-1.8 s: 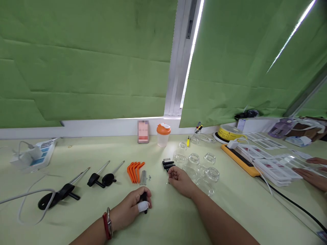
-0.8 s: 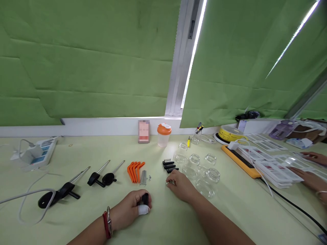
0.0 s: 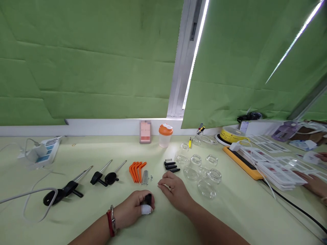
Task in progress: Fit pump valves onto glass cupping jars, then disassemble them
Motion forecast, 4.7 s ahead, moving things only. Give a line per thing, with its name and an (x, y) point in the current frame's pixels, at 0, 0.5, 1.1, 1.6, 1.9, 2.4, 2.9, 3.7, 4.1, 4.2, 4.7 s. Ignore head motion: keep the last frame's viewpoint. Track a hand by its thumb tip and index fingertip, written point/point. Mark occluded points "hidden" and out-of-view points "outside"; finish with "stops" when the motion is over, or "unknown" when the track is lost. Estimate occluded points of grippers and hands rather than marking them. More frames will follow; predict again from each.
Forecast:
black L-shaped plastic handle: (148, 199) (148, 201) (148, 200) (148, 200) (149, 199) (149, 199) (148, 200) (148, 201) (147, 200) (147, 200) (149, 208)
small metal nut: (158, 185) (151, 195) hidden hidden hidden hidden hidden hidden hidden hidden hidden
small metal nut: hidden (170, 181) (171, 181) (171, 182) (162, 179) (152, 191) (150, 191) hidden hidden hidden hidden
left hand: (153, 211)/(153, 209) (153, 211)/(153, 209) (153, 211)/(153, 209) (153, 211)/(153, 210) (153, 211)/(154, 209) (153, 211)/(152, 208) (153, 210)/(153, 208) (155, 211)/(156, 207) (155, 210)/(154, 207) (154, 210)/(155, 207) (154, 208)/(153, 198)
right hand: (161, 185)/(158, 187) (153, 194)/(149, 200) (162, 183)/(159, 186) (174, 183)/(169, 180) (165, 182)/(160, 181) (154, 189)/(153, 186) (154, 192)/(152, 191) (153, 197)/(151, 198) (153, 199)/(150, 199) (153, 200)/(149, 199) (152, 203)/(144, 202)

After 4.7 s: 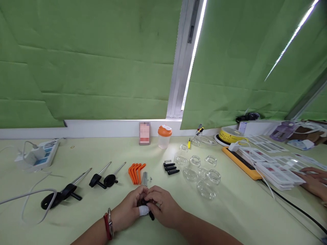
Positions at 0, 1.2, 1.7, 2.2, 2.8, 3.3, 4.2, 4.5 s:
black L-shaped plastic handle: (148, 210) (135, 205) (134, 205) (134, 205) (134, 205) hidden hidden hidden
black L-shaped plastic handle: (173, 171) (173, 171) (173, 171) (169, 173) (165, 179) (157, 197) (150, 204) (150, 204)
left hand: (153, 210)/(152, 200) (132, 194)/(141, 199) (129, 195)/(140, 199) (128, 196)/(140, 199) (130, 193)/(141, 193) (141, 200)/(150, 190) (152, 207)/(157, 202) (153, 207)/(155, 203)
right hand: (151, 205)/(143, 204) (147, 222)/(141, 221) (163, 186)/(159, 188) (174, 177)/(168, 177) (169, 182)/(165, 183) (160, 199)/(155, 196) (175, 176)/(170, 173) (176, 176)/(170, 174)

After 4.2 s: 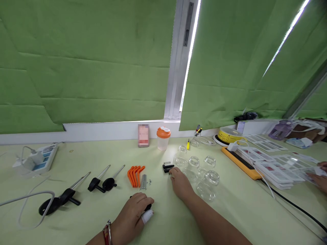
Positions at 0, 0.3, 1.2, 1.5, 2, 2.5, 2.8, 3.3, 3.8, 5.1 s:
left hand: (151, 210)/(156, 205) (152, 210)/(154, 206) (149, 209)/(151, 210) (150, 211)/(151, 210) (151, 212)/(153, 211) (153, 213)/(152, 212) (153, 212)/(152, 211) (150, 211)/(152, 203) (150, 210)/(153, 206) (151, 211)/(153, 207)
right hand: (174, 178)/(169, 175) (175, 177)/(169, 176) (165, 185)/(159, 186) (166, 183)/(161, 184) (169, 182)/(165, 182) (169, 181)/(165, 181) (168, 179)/(166, 178) (172, 181)/(171, 182) (170, 185)/(168, 185) (167, 186)/(165, 191)

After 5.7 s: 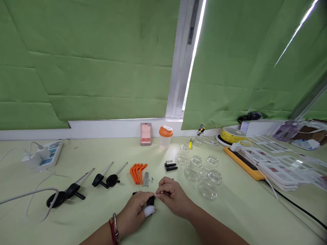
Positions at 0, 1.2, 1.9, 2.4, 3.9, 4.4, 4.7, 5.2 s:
small metal nut: (171, 180) (171, 180) (171, 180) (172, 182) (154, 194) hidden hidden hidden
left hand: (155, 207)/(153, 207) (155, 207)/(156, 205) (155, 207)/(155, 205) (154, 207)/(156, 202) (156, 207)/(155, 208) (156, 207)/(157, 207) (156, 206)/(154, 208) (150, 195)/(153, 198)
right hand: (158, 195)/(155, 197) (156, 197)/(151, 200) (158, 194)/(154, 198) (174, 183)/(173, 183) (157, 197)/(154, 195) (157, 200)/(152, 202) (157, 202)/(152, 203) (153, 219)/(148, 193)

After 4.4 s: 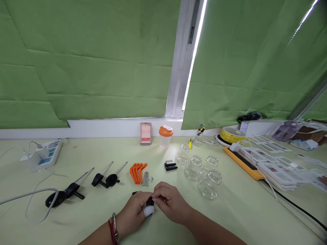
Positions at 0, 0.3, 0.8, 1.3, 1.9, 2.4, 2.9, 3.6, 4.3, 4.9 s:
black L-shaped plastic handle: (150, 202) (149, 202) (150, 204) (147, 204) (144, 209) hidden hidden hidden hidden hidden
left hand: (156, 207)/(157, 207) (156, 206)/(154, 208) (150, 195)/(153, 198) (146, 195)/(151, 197) (145, 193)/(151, 194) (149, 209)/(153, 196) (146, 201)/(145, 200) (143, 198)/(144, 197) (143, 195)/(146, 193) (144, 195)/(151, 190)
right hand: (157, 200)/(152, 202) (157, 201)/(152, 203) (153, 219)/(148, 193) (146, 222)/(147, 198) (144, 220)/(141, 205) (162, 188)/(157, 182) (169, 181)/(166, 172) stops

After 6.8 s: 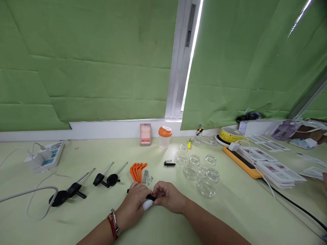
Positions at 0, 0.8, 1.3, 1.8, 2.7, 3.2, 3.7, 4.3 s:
small metal nut: hidden hidden (168, 175) (161, 182) (164, 185) stops
left hand: (151, 199)/(154, 200) (149, 203)/(149, 204) (149, 206)/(152, 205) (150, 206)/(151, 205) (149, 207)/(152, 205) (149, 207)/(156, 194) (147, 207)/(152, 204) (148, 207)/(156, 192)
right hand: (154, 206)/(154, 196) (172, 174)/(169, 165) (171, 176)/(166, 172) (163, 183)/(157, 179) (167, 185)/(162, 185) (167, 184)/(163, 183) (167, 183)/(163, 182) (168, 185)/(166, 184)

